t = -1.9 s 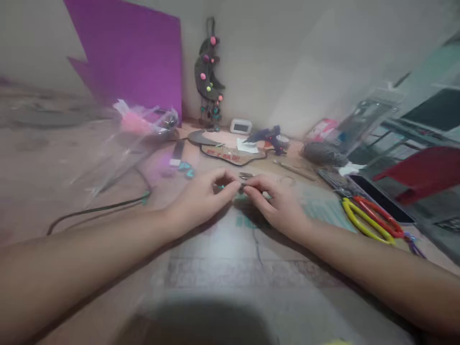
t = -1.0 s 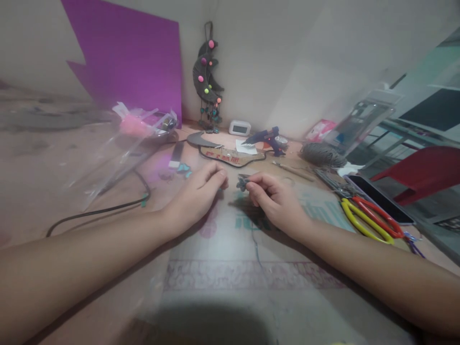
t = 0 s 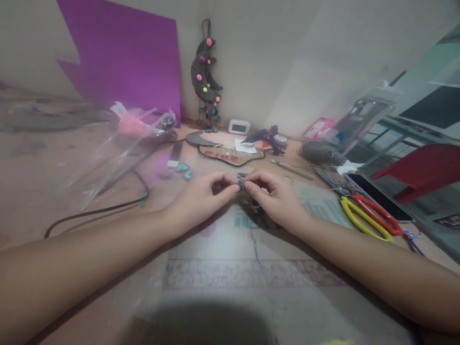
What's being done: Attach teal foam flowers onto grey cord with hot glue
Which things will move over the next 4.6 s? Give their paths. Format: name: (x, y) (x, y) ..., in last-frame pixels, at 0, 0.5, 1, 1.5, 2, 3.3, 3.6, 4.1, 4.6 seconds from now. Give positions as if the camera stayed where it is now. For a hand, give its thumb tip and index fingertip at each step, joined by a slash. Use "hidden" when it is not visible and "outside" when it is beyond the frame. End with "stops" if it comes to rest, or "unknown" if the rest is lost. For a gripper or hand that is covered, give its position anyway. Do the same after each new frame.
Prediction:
blue hot glue gun: (264, 136) (264, 136) (264, 136) (264, 136) (264, 136) (319, 157) (296, 190) (286, 190) (288, 190)
left hand: (238, 187)/(238, 192) (236, 181)/(235, 188) (233, 180)/(232, 186) (234, 180)/(232, 187) (235, 180)/(232, 187) (231, 177)/(229, 183) (231, 177)/(228, 185) stops
right hand: (245, 184)/(242, 187) (246, 182)/(246, 177) (252, 176)/(251, 190) (270, 158)/(271, 159) (282, 149)/(285, 138) (293, 166)/(289, 174) (277, 198)/(278, 192) (270, 199)/(273, 195) (271, 196)/(274, 191)

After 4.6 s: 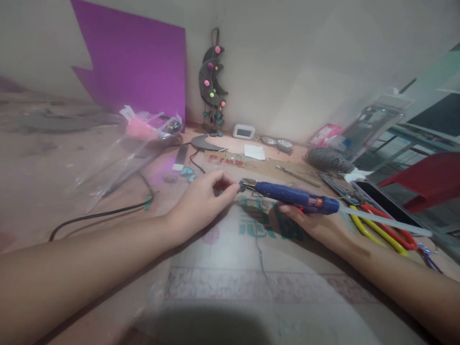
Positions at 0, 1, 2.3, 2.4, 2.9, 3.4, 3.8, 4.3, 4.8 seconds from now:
right hand: (277, 203)/(280, 198) (278, 203)/(278, 199) (278, 204)/(280, 201) (278, 202)/(280, 202) (281, 202)/(281, 201) (278, 204)/(281, 202) (279, 204)/(281, 201) (275, 208)/(285, 209) unknown

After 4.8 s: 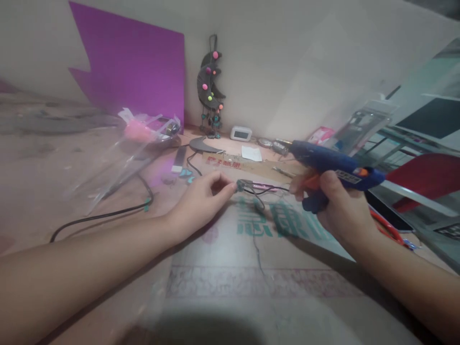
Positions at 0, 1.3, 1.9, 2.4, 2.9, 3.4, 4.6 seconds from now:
grey cord with teal foam flower: (240, 186) (242, 188) (242, 188) (244, 190) (246, 191) (245, 195) (247, 190)
left hand: (237, 186)/(233, 194) (238, 189)/(233, 193) (237, 190)/(234, 193) (239, 192)/(235, 194) (242, 196)/(240, 195) (241, 193)/(240, 198) (235, 186)/(234, 182)

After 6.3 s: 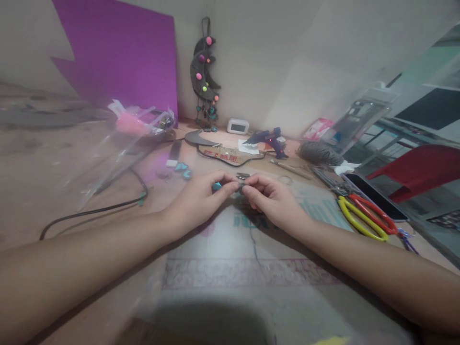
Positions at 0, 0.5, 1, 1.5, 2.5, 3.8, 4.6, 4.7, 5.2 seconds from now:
left hand: (239, 184)/(240, 190) (220, 164)/(225, 170) (226, 174)/(224, 170) (231, 176)/(233, 177) (237, 186)/(241, 191) (221, 178)/(223, 189) (235, 182)/(234, 189) (236, 183)/(234, 191) (237, 184)/(233, 195)
right hand: (241, 188)/(243, 192) (243, 185)/(246, 190) (243, 185)/(246, 190) (244, 183)/(247, 188) (247, 182)/(248, 187) (248, 180)/(248, 187) (248, 195)/(245, 200) (247, 198)/(243, 202) (244, 203)/(239, 208)

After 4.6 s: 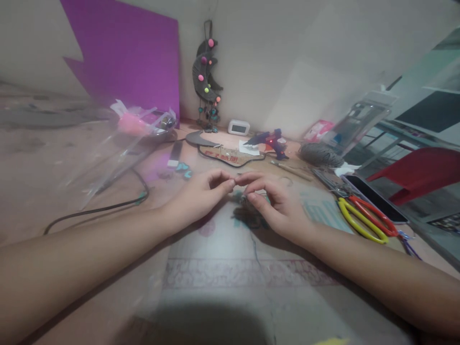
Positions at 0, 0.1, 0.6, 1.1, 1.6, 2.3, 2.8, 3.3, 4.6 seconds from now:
grey cord with teal foam flower: (242, 194) (240, 194) (237, 194) (241, 189) (247, 192) (243, 189) (240, 181) (239, 180) (238, 175)
small pink thread snips: (248, 176) (248, 176) (248, 176) (248, 176) (248, 176) (248, 176) (255, 178) (270, 159) (255, 181)
left hand: (236, 182)/(235, 189) (236, 183)/(235, 192) (238, 184)/(234, 195) (237, 181)/(239, 190) (229, 187)/(231, 190) (239, 194)/(238, 199) (234, 184)/(232, 189) (233, 184)/(232, 188) (233, 178)/(232, 184)
right hand: (249, 196)/(246, 201) (248, 198)/(244, 203) (245, 204)/(240, 208) (256, 189)/(253, 194) (253, 188)/(250, 193) (245, 189)/(245, 189) (256, 178)/(252, 171) (273, 164)/(263, 159) (258, 188)/(247, 170)

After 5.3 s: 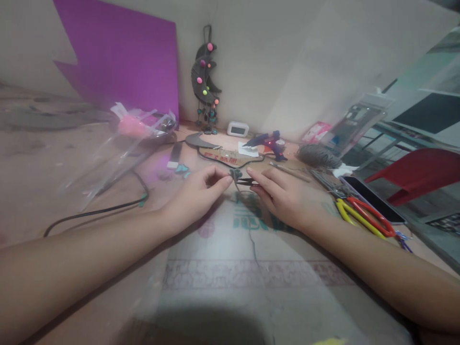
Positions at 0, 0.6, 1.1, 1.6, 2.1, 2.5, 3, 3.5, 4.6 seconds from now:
grey cord with teal foam flower: (236, 175) (238, 182) (238, 183) (239, 184) (239, 184) (238, 181) (233, 171) (240, 179) (242, 176)
small pink thread snips: (253, 182) (253, 182) (253, 183) (253, 184) (254, 184) (254, 184) (267, 163) (249, 173) (249, 173)
left hand: (231, 178)/(230, 185) (233, 185)/(232, 190) (234, 187)/(233, 192) (234, 188)/(233, 194) (234, 188)/(233, 194) (233, 186)/(232, 192) (229, 175)/(227, 180) (235, 184)/(233, 189) (231, 184)/(228, 194)
right hand: (256, 189)/(246, 173) (255, 190)/(247, 171) (255, 190)/(248, 172) (255, 190)/(246, 174) (256, 191)/(244, 175) (256, 191)/(245, 175) (266, 170)/(260, 155) (251, 183)/(246, 177) (245, 182)/(244, 186)

